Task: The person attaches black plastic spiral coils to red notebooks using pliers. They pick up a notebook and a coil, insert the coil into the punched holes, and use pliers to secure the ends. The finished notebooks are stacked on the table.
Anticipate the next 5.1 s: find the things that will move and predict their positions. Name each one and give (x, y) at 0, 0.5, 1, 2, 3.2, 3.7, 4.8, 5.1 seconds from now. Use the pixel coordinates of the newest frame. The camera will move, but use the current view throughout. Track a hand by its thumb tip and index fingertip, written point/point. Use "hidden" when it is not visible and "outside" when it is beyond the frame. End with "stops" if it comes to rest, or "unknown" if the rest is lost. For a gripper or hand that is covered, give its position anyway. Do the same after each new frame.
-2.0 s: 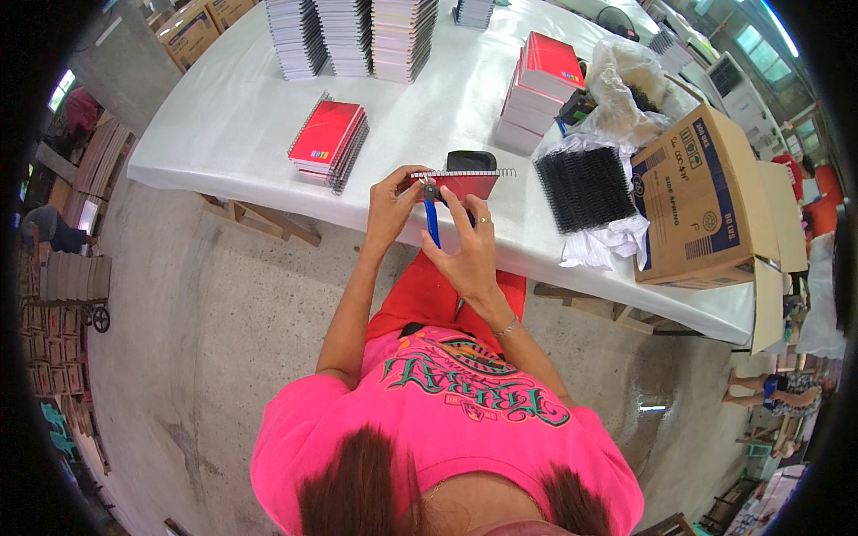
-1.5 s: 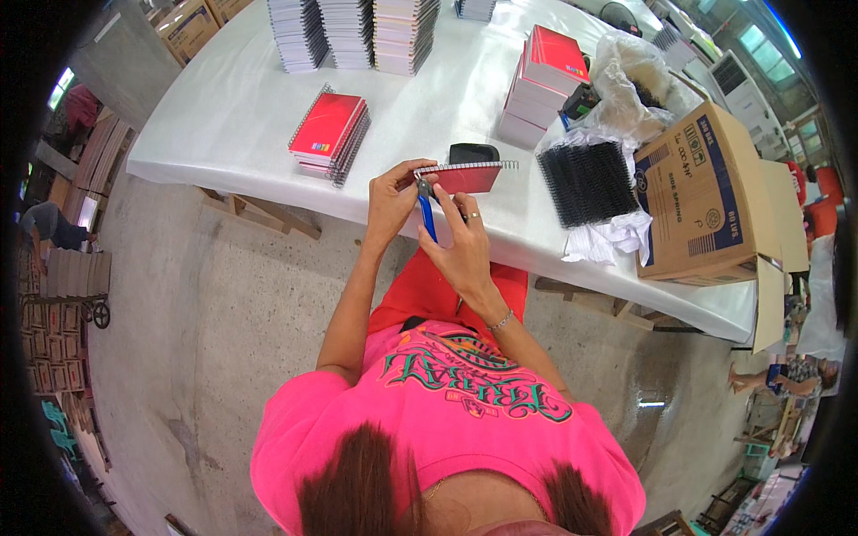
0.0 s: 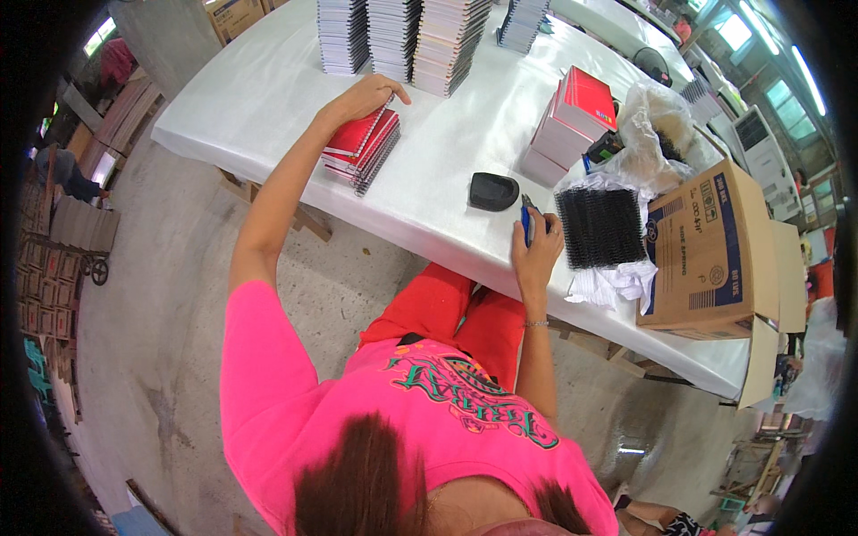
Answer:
red spiral notebook: (591, 96) (591, 96) (591, 96) (592, 94) (469, 195) (444, 204) stops
black spiral coil: hidden hidden hidden hidden hidden hidden (634, 236) (601, 219)
left hand: (385, 92)/(403, 100) (375, 117)/(374, 101) (371, 113)/(376, 98) (496, 202)/(501, 175) (454, 189)/(463, 180) (446, 211)/(454, 197) (481, 216)/(461, 201) (483, 221)/(468, 205)
right hand: (518, 225)/(531, 210) (518, 226)/(532, 210) (518, 226)/(532, 209) (599, 103)/(601, 102) (590, 225)/(596, 217) (617, 251)/(628, 245) (645, 235)/(640, 232) (608, 217)/(600, 208)

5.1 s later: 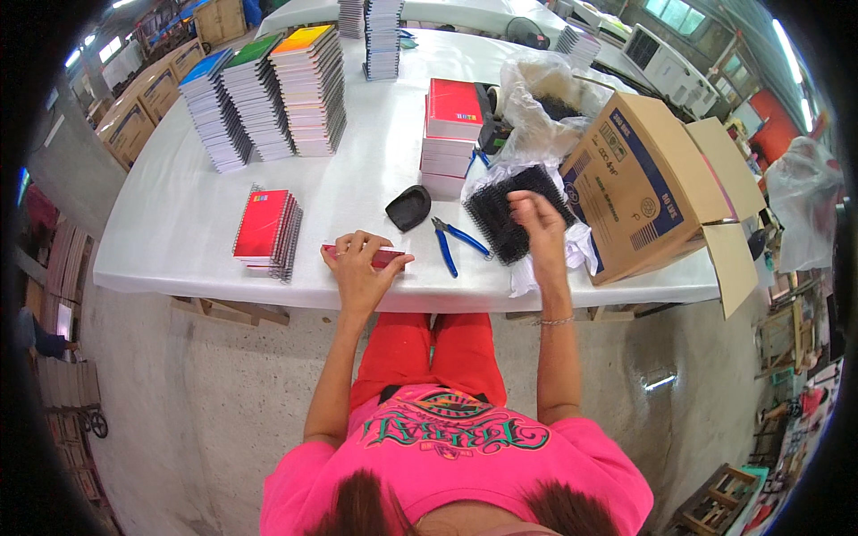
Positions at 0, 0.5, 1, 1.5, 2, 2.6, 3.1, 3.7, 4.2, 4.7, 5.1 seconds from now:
black spiral coil: (513, 210) (454, 261) (451, 257) (446, 263) (447, 253) (450, 257) (432, 260) (436, 278) (425, 282) (445, 273) (449, 287)
black rubber pad tool: (409, 208) (409, 208) (409, 208) (409, 208) (409, 208) (409, 208) (412, 207) (417, 212) (401, 251) (415, 234) (413, 250)
left hand: (406, 258)/(388, 249) (407, 261)/(398, 254) (409, 264)/(400, 256) (409, 262)/(402, 254) (401, 255)/(403, 236) (383, 249)/(354, 218) (377, 252)/(347, 229) (390, 259)/(354, 225) (375, 261)/(345, 228) (376, 261)/(343, 219) (392, 261)/(355, 217)
right hand: (519, 205)/(509, 200) (421, 261)/(420, 248) (422, 257)/(414, 251) (424, 261)/(416, 250) (416, 251)/(416, 242) (408, 248)/(412, 245) (413, 234)/(423, 206) (420, 225)/(425, 221) (410, 265)/(412, 258) (405, 257)/(414, 242) (421, 250)/(417, 250)

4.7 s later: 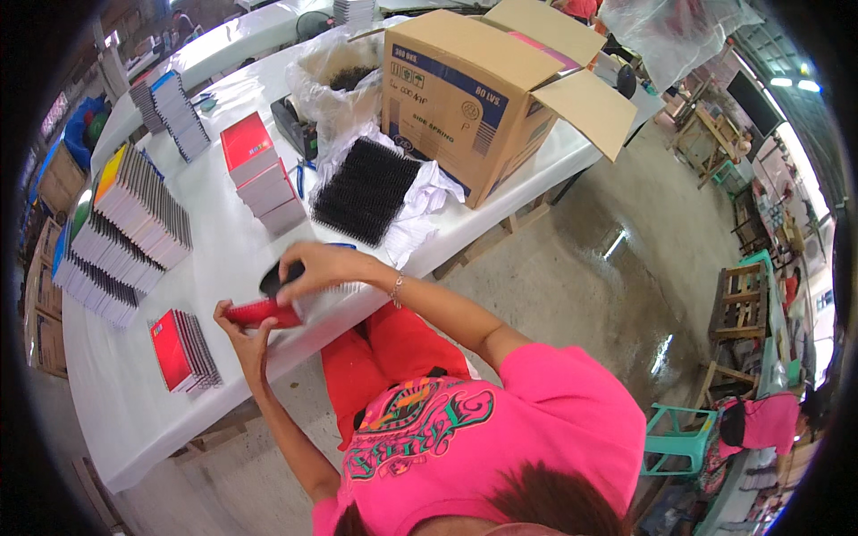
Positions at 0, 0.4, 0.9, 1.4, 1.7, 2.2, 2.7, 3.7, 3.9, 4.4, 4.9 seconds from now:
red spiral notebook: (263, 315) (271, 313) (271, 307) (270, 303) (272, 301) (276, 293) (273, 297) (278, 293) (277, 288) (278, 287) (274, 303)
black spiral coil: (334, 289) (341, 301) (336, 289) (332, 283) (331, 293) (325, 261) (297, 268) hidden hidden hidden hidden
black rubber pad tool: (280, 279) (283, 296) (288, 279) (293, 272) (290, 277) (306, 237) stops
left hand: (272, 320)/(226, 304) (283, 312)/(232, 297) (281, 309)/(232, 290) (283, 301)/(250, 287) (283, 301)/(253, 288) (284, 290)/(248, 285) (283, 287)/(255, 289) (287, 283)/(260, 285) (289, 279)/(264, 282) (291, 278)/(266, 281) (280, 294)/(257, 295)
right hand: (283, 304)/(286, 285) (287, 290)/(289, 291) (293, 267)/(293, 273) (302, 246)/(295, 264) (298, 272)/(301, 276) (299, 245)/(302, 224) (283, 278)/(279, 273) (286, 274)/(280, 268) (288, 270)/(283, 261) (287, 273)/(284, 266) (284, 285)/(277, 280)

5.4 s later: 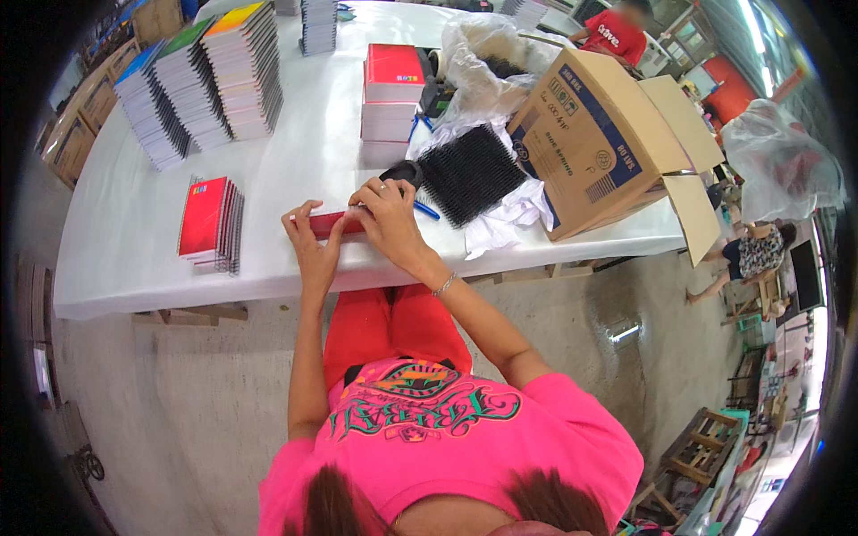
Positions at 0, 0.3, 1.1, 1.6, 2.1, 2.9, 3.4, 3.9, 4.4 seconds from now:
red spiral notebook: (331, 224) (331, 225) (336, 227) (346, 223) (351, 225) stops
black spiral coil: hidden hidden (419, 240) (386, 222) (396, 229) (396, 248) (389, 243) (377, 237) (369, 231)
black rubber pad tool: (404, 176) (404, 176) (380, 212) (375, 199) (383, 209) (379, 217) (370, 222) (364, 218) (362, 195)
left hand: (342, 221)/(313, 201) (346, 226)/(298, 197) (347, 232)/(310, 193) (348, 231)/(315, 195) (352, 229)/(314, 188) (347, 232)/(327, 201) stops
right hand: (353, 210)/(354, 206) (357, 217)/(356, 215) (406, 194)/(386, 207) (379, 204)/(378, 210) (393, 194)/(378, 212) (387, 209)/(377, 219) (377, 231)/(370, 225) (370, 213)/(363, 213) (356, 204)/(362, 190)

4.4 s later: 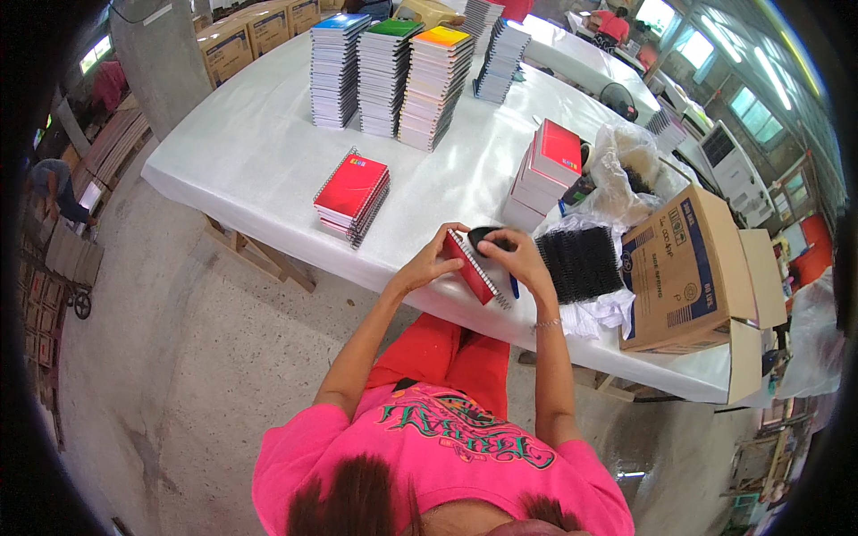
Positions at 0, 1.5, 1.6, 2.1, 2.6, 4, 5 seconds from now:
blue-handled pliers: (515, 279) (520, 264) (521, 263) (566, 252) (561, 272) (536, 288) (460, 275)
black spiral coil: (481, 273) (479, 249) (480, 248) (480, 248) (479, 247) (481, 236) (484, 249)
left hand: (463, 264)/(463, 233) (444, 252)/(439, 242) (444, 251)/(439, 242) (441, 253)/(439, 244) (442, 250)/(440, 238) (447, 246)/(445, 241) (449, 256)/(459, 242)
right hand: (481, 246)/(488, 237) (505, 283)/(523, 277) (509, 280)/(521, 279) (576, 287)/(560, 281) (567, 296)/(547, 295) (523, 306)/(513, 280) (446, 298)/(471, 267)

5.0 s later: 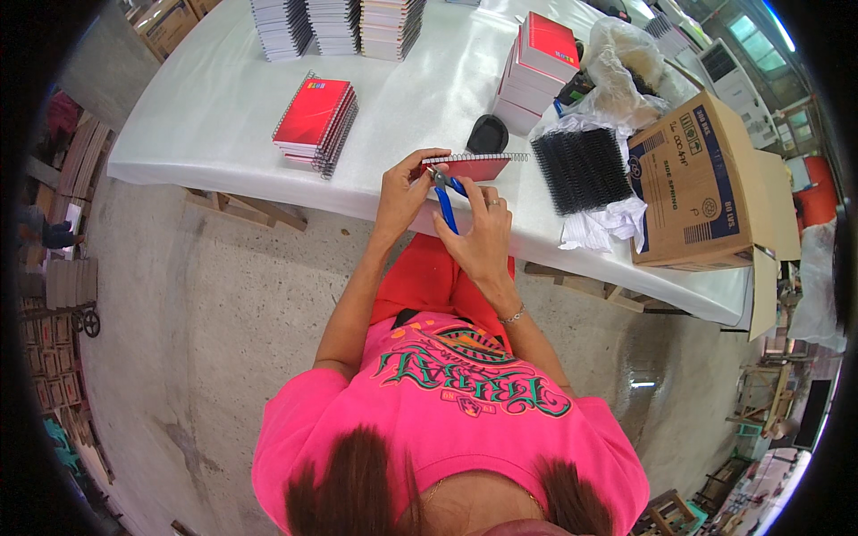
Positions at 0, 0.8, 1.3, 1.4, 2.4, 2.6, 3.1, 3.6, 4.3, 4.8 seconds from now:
blue-handled pliers: (446, 192) (445, 207) (511, 179) (520, 172) (516, 177) (515, 177) (516, 177) (516, 178) (530, 179) (530, 179)
red spiral notebook: (469, 169) (469, 169) (399, 117) (352, 92) (310, 111) stops
black spiral coil: (476, 157) (474, 155) (391, 86) (329, 66) (286, 105) (288, 103) stops
left hand: (437, 169)/(446, 152) (430, 171)/(440, 156) (361, 121)/(353, 104) (317, 102)/(310, 89) (281, 120)/(278, 124) (281, 120)/(281, 124) (281, 118)/(276, 118) (284, 99)/(291, 88) (404, 100)/(410, 85) (484, 100)/(470, 62)
right hand: (439, 216)/(463, 179) (446, 205)/(435, 203) (497, 190)/(518, 172) (505, 184)/(531, 166) (507, 183)/(524, 167) (508, 183)/(524, 168) (508, 183)/(524, 168) (507, 183)/(523, 168) (565, 50)/(567, 54) (560, 83)/(566, 69)

